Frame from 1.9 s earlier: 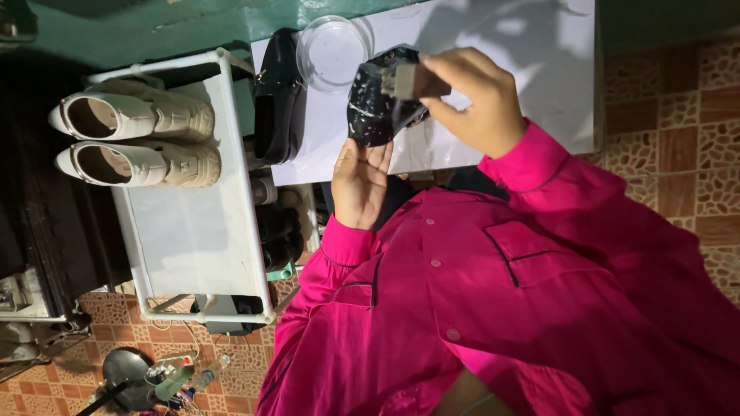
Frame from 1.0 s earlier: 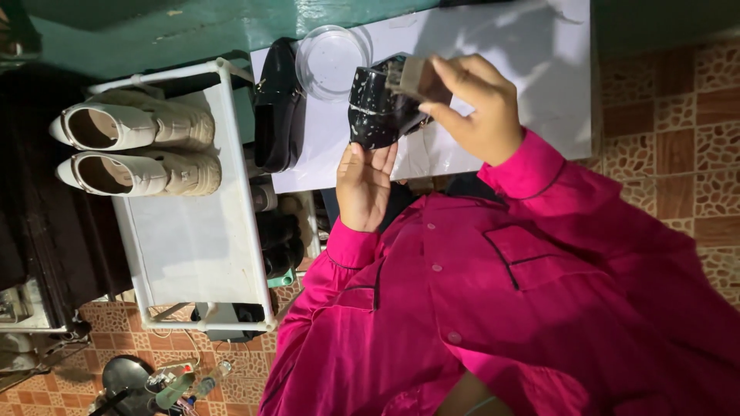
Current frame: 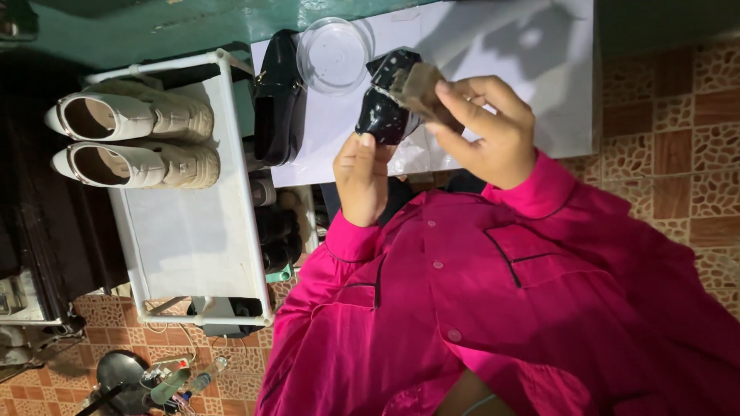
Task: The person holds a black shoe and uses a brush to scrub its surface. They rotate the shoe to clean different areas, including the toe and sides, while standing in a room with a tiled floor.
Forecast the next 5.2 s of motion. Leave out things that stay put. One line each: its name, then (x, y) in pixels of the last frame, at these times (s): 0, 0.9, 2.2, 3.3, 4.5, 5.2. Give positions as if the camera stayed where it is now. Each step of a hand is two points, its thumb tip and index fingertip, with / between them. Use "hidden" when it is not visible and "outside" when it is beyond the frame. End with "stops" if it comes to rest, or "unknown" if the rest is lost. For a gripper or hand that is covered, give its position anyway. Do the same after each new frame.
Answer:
black heeled shoe: (386, 104) (387, 106) (374, 106) (369, 105) (355, 105) (373, 106)
wooden shoe brush: (425, 95) (417, 70) (409, 75) (398, 79) (426, 90) (436, 64)
left hand: (365, 137)/(381, 141) (366, 143)/(380, 122) (359, 146)/(371, 140) (353, 143)/(364, 130) (316, 134)/(327, 119) (315, 123)/(329, 109)
right hand: (431, 117)/(441, 88) (425, 88)/(412, 78) (410, 100)/(412, 80) (402, 101)/(402, 82) (439, 105)/(423, 88) (445, 84)/(462, 34)

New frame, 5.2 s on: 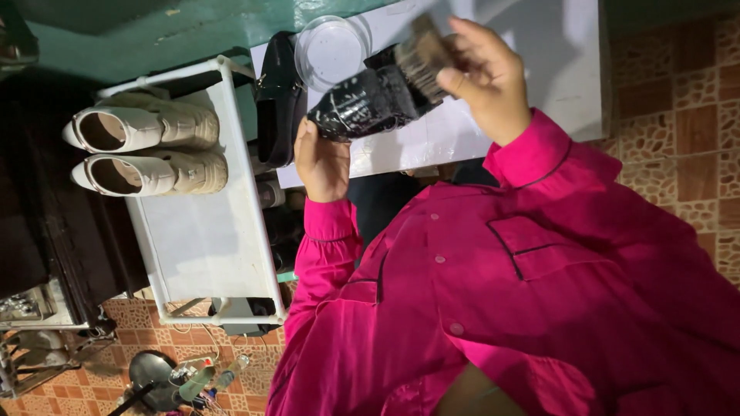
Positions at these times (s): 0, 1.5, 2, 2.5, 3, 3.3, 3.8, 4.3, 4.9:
black heeled shoe: (368, 102) (386, 150) (388, 123) (363, 124) (363, 125) (366, 125) (362, 122) (356, 114) (352, 117)
wooden shoe brush: (428, 55) (415, 107) (470, 49) (401, 73) (407, 64) (408, 65) (403, 72) (410, 76) (409, 90)
left hand: (311, 123)/(324, 108) (351, 148)/(356, 158) (344, 126)/(352, 140) (314, 134)/(320, 145) (314, 138)/(320, 148) (316, 139)/(324, 150) (306, 139)/(318, 140) (294, 138)/(304, 140) (295, 145)/(304, 147)
right hand: (438, 75)/(452, 23) (430, 112)/(417, 101) (484, 65)/(485, 34) (413, 86)/(403, 63) (422, 70)/(406, 52) (425, 70)/(405, 47) (419, 79)/(397, 49) (429, 83)/(401, 61) (429, 94)/(402, 74)

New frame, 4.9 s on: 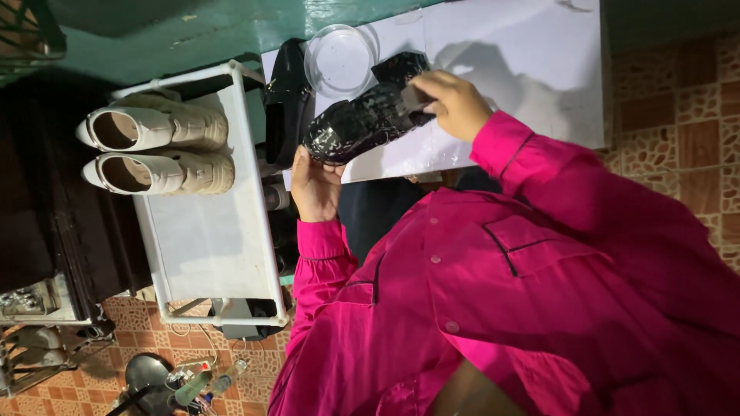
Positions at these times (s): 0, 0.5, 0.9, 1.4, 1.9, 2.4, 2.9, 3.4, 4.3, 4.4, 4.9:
black heeled shoe: (361, 122) (362, 122) (360, 125) (364, 128) (369, 126) (373, 135) (376, 136) (378, 138) (379, 145) (381, 145) (386, 144)
wooden shoe brush: (416, 98) (423, 99) (414, 117) (407, 85) (408, 75) (398, 86) (400, 85) (403, 87) (421, 93) (427, 83) (420, 95)
left hand: (304, 149)/(313, 151) (306, 149)/(315, 144) (308, 154)/(315, 148) (307, 154)/(314, 148) (313, 154)/(323, 145) (325, 154)/(333, 162) (328, 154)/(337, 158) (332, 157)/(338, 166) (338, 159)/(346, 168) (338, 159)/(345, 168) (347, 154)/(356, 160)
right hand: (436, 102)/(410, 83) (441, 108)/(418, 86) (432, 124)/(412, 102) (424, 101)/(411, 58) (419, 88)/(407, 56) (418, 84)/(389, 74) (420, 82)/(398, 72) (414, 87)/(403, 69) (415, 107)/(415, 73) (423, 91)/(423, 69) (417, 109)/(415, 77)

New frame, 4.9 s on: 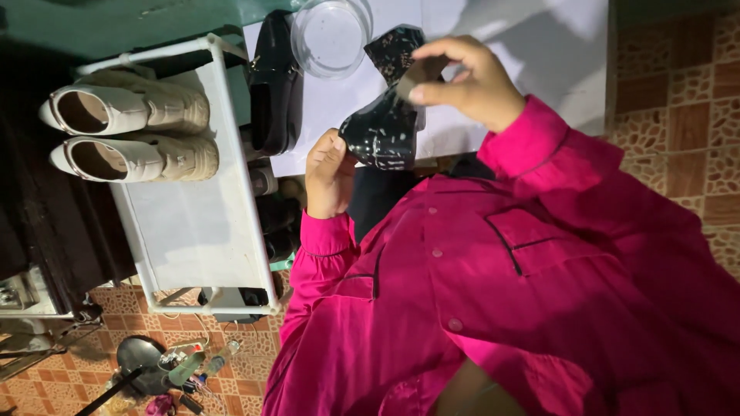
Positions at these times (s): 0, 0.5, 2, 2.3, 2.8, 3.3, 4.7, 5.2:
black heeled shoe: (383, 129) (382, 120) (372, 139) (368, 118) (373, 101) (376, 96) stops
wooden shoe brush: (421, 76) (437, 54) (450, 70) (479, 30) (429, 64) (444, 68) (436, 71) (434, 67)
left hand: (341, 140)/(351, 147) (331, 134)/(339, 143) (322, 140)/(324, 154) (308, 126)/(316, 134) (329, 131)/(343, 116) (334, 132)/(348, 108) (364, 140)/(372, 131) (364, 140)/(372, 130)
right hand: (417, 93)/(415, 56) (428, 61)/(431, 41) (439, 84)/(448, 58) (482, 36)/(492, 11) (421, 82)/(433, 44) (436, 85)/(451, 51) (425, 98)/(453, 31) (425, 95)/(450, 21)

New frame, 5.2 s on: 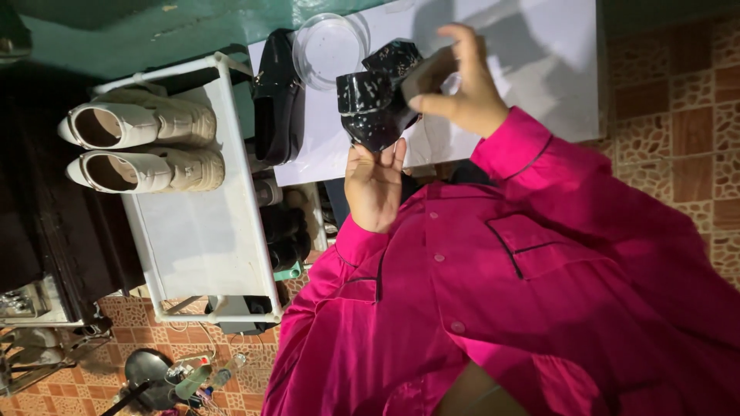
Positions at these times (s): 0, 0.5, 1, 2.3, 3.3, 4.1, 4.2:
wooden shoe brush: (427, 75) (414, 82) (433, 70) (441, 71) (424, 78) (442, 88) (449, 83)
left hand: (361, 147)/(368, 137) (352, 142)/(358, 124) (361, 145)/(372, 138) (328, 145)/(341, 136) (327, 145)/(341, 130) (326, 148)/(338, 139) (324, 145)/(334, 132)
right hand: (418, 102)/(440, 32) (415, 99)/(428, 36) (426, 82)/(447, 38) (430, 81)/(446, 44) (414, 99)/(424, 31) (432, 113)/(441, 46) (438, 104)/(455, 41)

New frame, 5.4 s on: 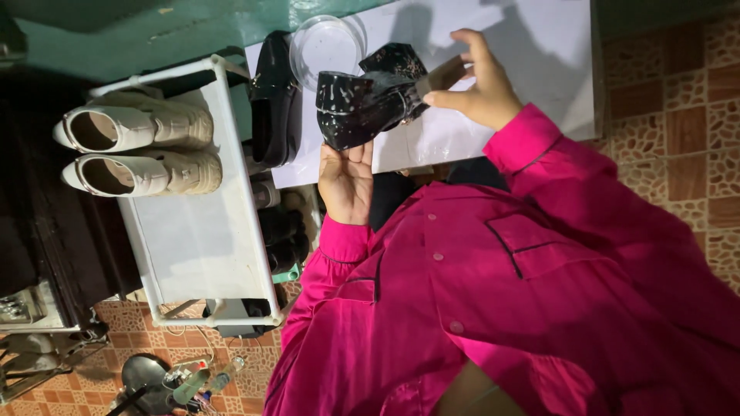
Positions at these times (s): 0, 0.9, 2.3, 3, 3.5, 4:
black heeled shoe: (362, 109) (370, 110) (386, 118) (382, 118) (383, 126) (377, 104)
wooden shoe brush: (437, 79) (433, 82) (432, 83) (433, 95) (440, 88) (445, 77)
left hand: (332, 146)/(336, 128) (331, 147)/(340, 135) (344, 147)/(354, 151) (341, 148)/(353, 146) (335, 142)/(347, 140) (328, 118)/(340, 126)
right hand: (429, 99)/(450, 38) (429, 112)/(447, 35) (438, 103)/(451, 30) (432, 124)/(444, 48) (458, 108)/(463, 25) (464, 105)/(476, 18)

